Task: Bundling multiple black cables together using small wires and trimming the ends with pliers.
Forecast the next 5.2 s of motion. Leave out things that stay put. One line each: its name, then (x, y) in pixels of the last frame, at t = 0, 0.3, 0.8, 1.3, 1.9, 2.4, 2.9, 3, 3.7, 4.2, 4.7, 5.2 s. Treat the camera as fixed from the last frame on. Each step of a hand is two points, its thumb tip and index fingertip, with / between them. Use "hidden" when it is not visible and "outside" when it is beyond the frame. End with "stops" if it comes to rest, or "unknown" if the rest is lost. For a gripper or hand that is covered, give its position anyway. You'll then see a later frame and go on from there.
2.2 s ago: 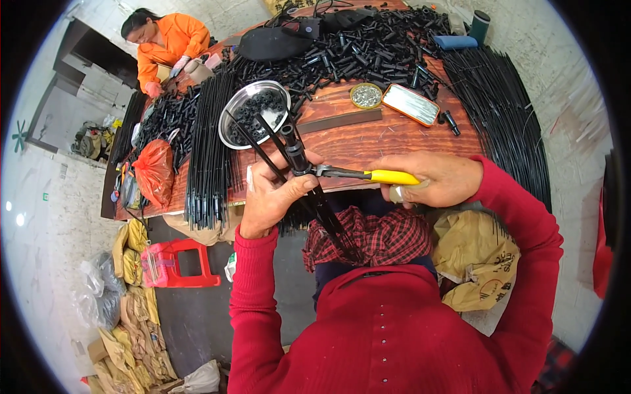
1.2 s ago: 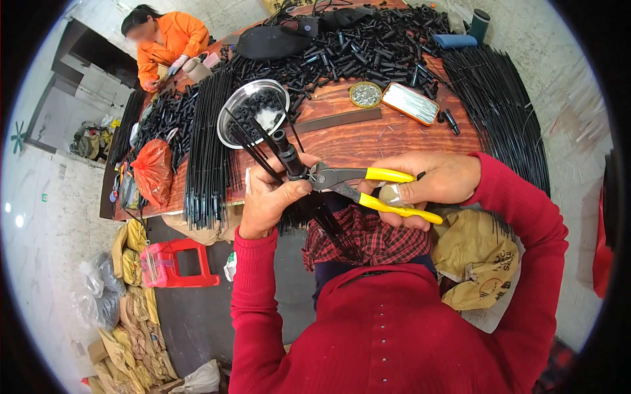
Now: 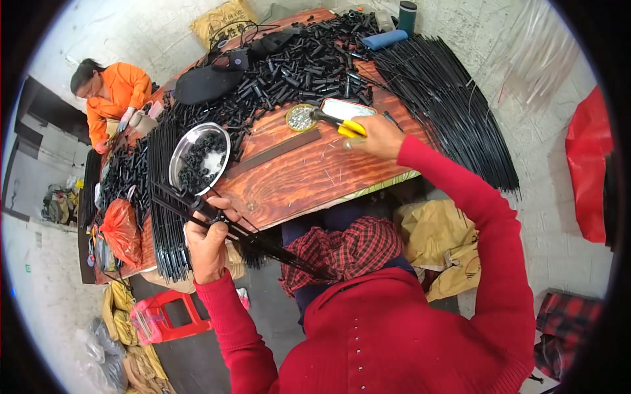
yellow-handled pliers: (341, 125) (334, 110) (295, 115) (280, 140) (286, 156) (306, 111) (291, 120) (291, 122) (293, 106) (249, 168) (256, 172) (257, 170)
bundle of black rods with plastic hub: (240, 234) (235, 235) (229, 231) (232, 232) (238, 244) (236, 238) (223, 226) (223, 224) (223, 217) (238, 227) (247, 233) (249, 231)
left hand: (222, 225)/(224, 203) (214, 227)/(217, 205) (214, 225)/(214, 203) (225, 227)/(222, 208) (234, 239)/(229, 216) (226, 228)/(223, 209) (211, 214)/(211, 201) (208, 212)/(210, 201) (213, 205)/(213, 194) (234, 211)/(230, 189) (249, 215)/(240, 189) (251, 215)/(241, 186)
right hand: (350, 145)/(351, 132) (336, 122)/(337, 111) (293, 140)/(297, 128) (280, 162)/(284, 138) (282, 187)/(292, 155) (299, 129)/(303, 125) (301, 117)/(302, 115) (302, 119)/(302, 117) (294, 113)/(298, 110) (246, 192)/(246, 190) (247, 198)/(243, 197) (248, 196)/(240, 193)

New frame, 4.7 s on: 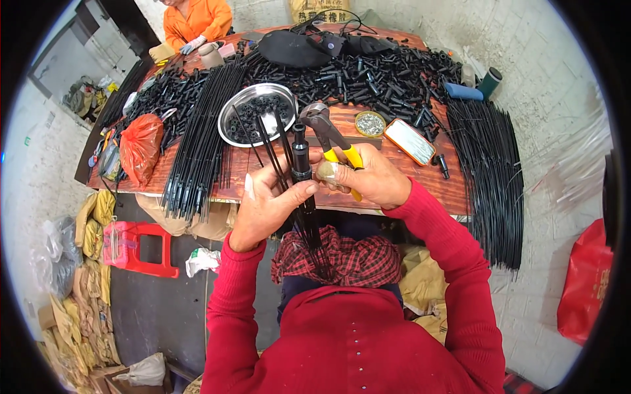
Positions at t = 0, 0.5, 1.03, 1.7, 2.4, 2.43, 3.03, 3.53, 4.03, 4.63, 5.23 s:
yellow-handled pliers: (338, 151) (340, 149) (340, 146) (359, 166) (356, 183) (356, 183) (359, 179) (358, 180) (350, 173) (363, 166) (363, 177)
bundle of black rods with plastic hub: (304, 201) (306, 200) (306, 200) (298, 199) (301, 198) (301, 198) (306, 194) (306, 195) (306, 186) stops
left hand: (316, 186)/(315, 158) (317, 186)/(317, 156) (319, 185)/(318, 154) (308, 178)/(311, 156) (311, 177)/(312, 163) (311, 177)/(312, 163) (315, 169)/(316, 158) (313, 171)/(315, 159) (315, 164)/(313, 154) (314, 166)/(316, 159) (312, 168)/(313, 155)
right hand: (323, 169)/(311, 166) (323, 168)/(309, 162) (323, 165)/(309, 161) (349, 178)/(345, 189) (354, 196)/(343, 197) (354, 195)/(343, 198) (352, 188)/(361, 191) (352, 189)/(355, 208) (352, 181)/(360, 178) (368, 180)/(371, 170) (349, 190)/(359, 199)

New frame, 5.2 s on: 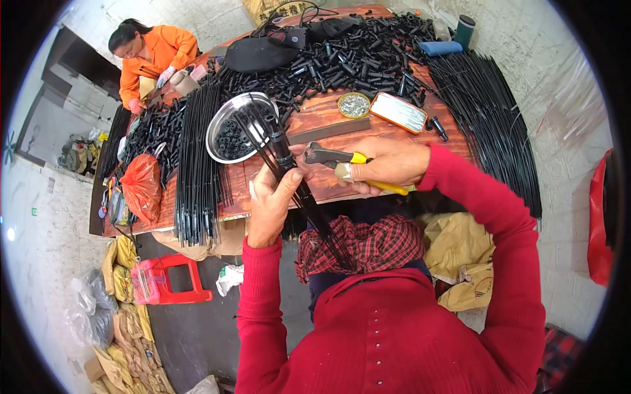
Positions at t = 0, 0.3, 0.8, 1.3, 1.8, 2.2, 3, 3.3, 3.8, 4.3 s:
yellow-handled pliers: (352, 164) (350, 162) (347, 160) (344, 166) (344, 172) (343, 175) (344, 172) (346, 169) (353, 175) (350, 184)
left hand: (299, 168)/(298, 154) (293, 166)/(286, 152) (337, 190)/(332, 174) (341, 201)/(338, 182) (335, 206)/(336, 188) (333, 212)/(337, 194) (332, 203)/(328, 186) (332, 197)/(322, 186) (314, 187)/(306, 171) (311, 181)/(311, 170)
right hand: (340, 180)/(355, 186) (343, 192)/(344, 168) (334, 182)/(338, 158) (331, 190)/(341, 163) (331, 191)/(339, 163) (326, 194)/(338, 167) (326, 195)/(341, 166) (330, 190)/(341, 164) (337, 186)/(342, 185) (340, 190)/(337, 194)

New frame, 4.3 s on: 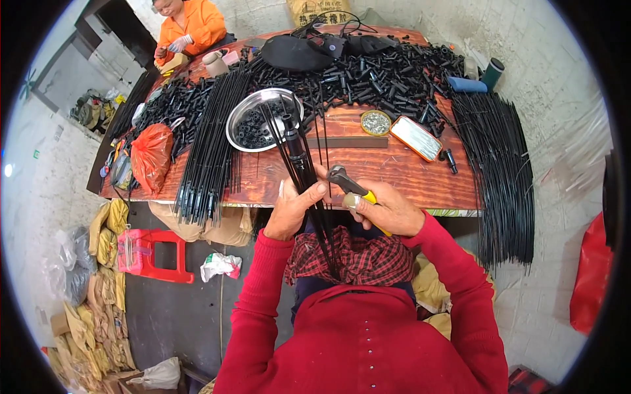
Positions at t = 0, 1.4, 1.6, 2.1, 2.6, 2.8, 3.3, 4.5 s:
yellow-handled pliers: (362, 195) (373, 187) (376, 187) (384, 184) (386, 187) (388, 189) stops
bundle of black rods with plastic hub: (310, 192) (323, 190) (326, 191) (328, 190) (328, 193) (328, 195) (326, 195) (323, 195)
left hand: (327, 184)/(328, 174) (331, 178)/(320, 143) (332, 179)/(323, 148) (334, 178)/(324, 144) (334, 184)/(325, 150) (334, 185)/(325, 151) (336, 186)/(328, 155) (326, 179)/(319, 150)
right hand: (351, 198)/(347, 202) (357, 193)/(344, 195) (365, 196)/(352, 199) (370, 200)/(362, 207) (368, 199)/(362, 210) (367, 198)/(365, 212) (364, 198)/(366, 214) (349, 190)/(354, 200)

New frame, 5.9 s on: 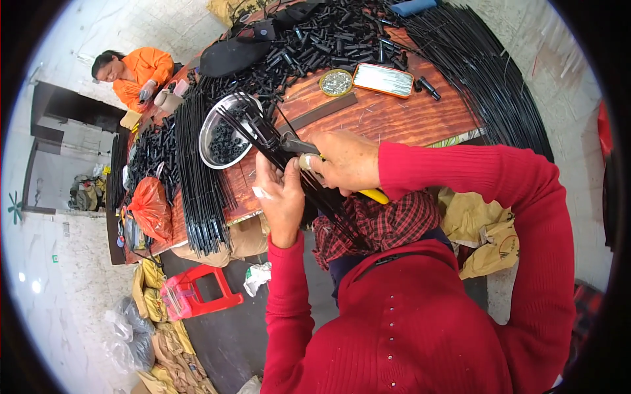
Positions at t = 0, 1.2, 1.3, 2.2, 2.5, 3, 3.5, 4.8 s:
yellow-handled pliers: (323, 158) (367, 126) stops
bundle of black rods with plastic hub: (298, 177) (268, 207) (267, 208) (260, 232) (303, 220) (350, 190) (357, 194) (238, 302)
left hand: (293, 160)/(279, 142) (240, 200)/(241, 177) (240, 202)/(241, 178) (245, 238)/(258, 225) (267, 247)/(285, 235) (336, 202)/(353, 201) (402, 198)/(403, 192) (165, 324)/(165, 314)
right hand: (314, 161)/(319, 167) (370, 132)/(368, 117) (372, 132)/(369, 117) (375, 217)/(373, 207) (359, 258)/(347, 222) (354, 244)/(357, 242) (353, 245)/(358, 241) (380, 225)/(370, 227)

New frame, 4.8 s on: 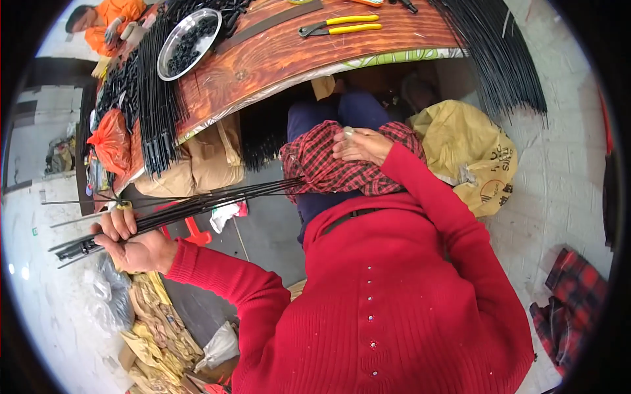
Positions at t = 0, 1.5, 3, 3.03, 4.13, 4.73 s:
bundle of black rods with plastic hub: (173, 214) (363, 75) (361, 85) (362, 86) (328, 27) (316, 29)
left hand: (95, 243)/(95, 230) (339, 105)/(350, 100) (348, 144)/(366, 143) (347, 144)/(366, 144) (311, 4)/outside (301, 2)/outside
right hand: (344, 136)/(333, 140) (354, 10)/(373, 63) (312, 20)/(333, 46) (312, 21)/(333, 48) (301, 32)/(293, 39) outside

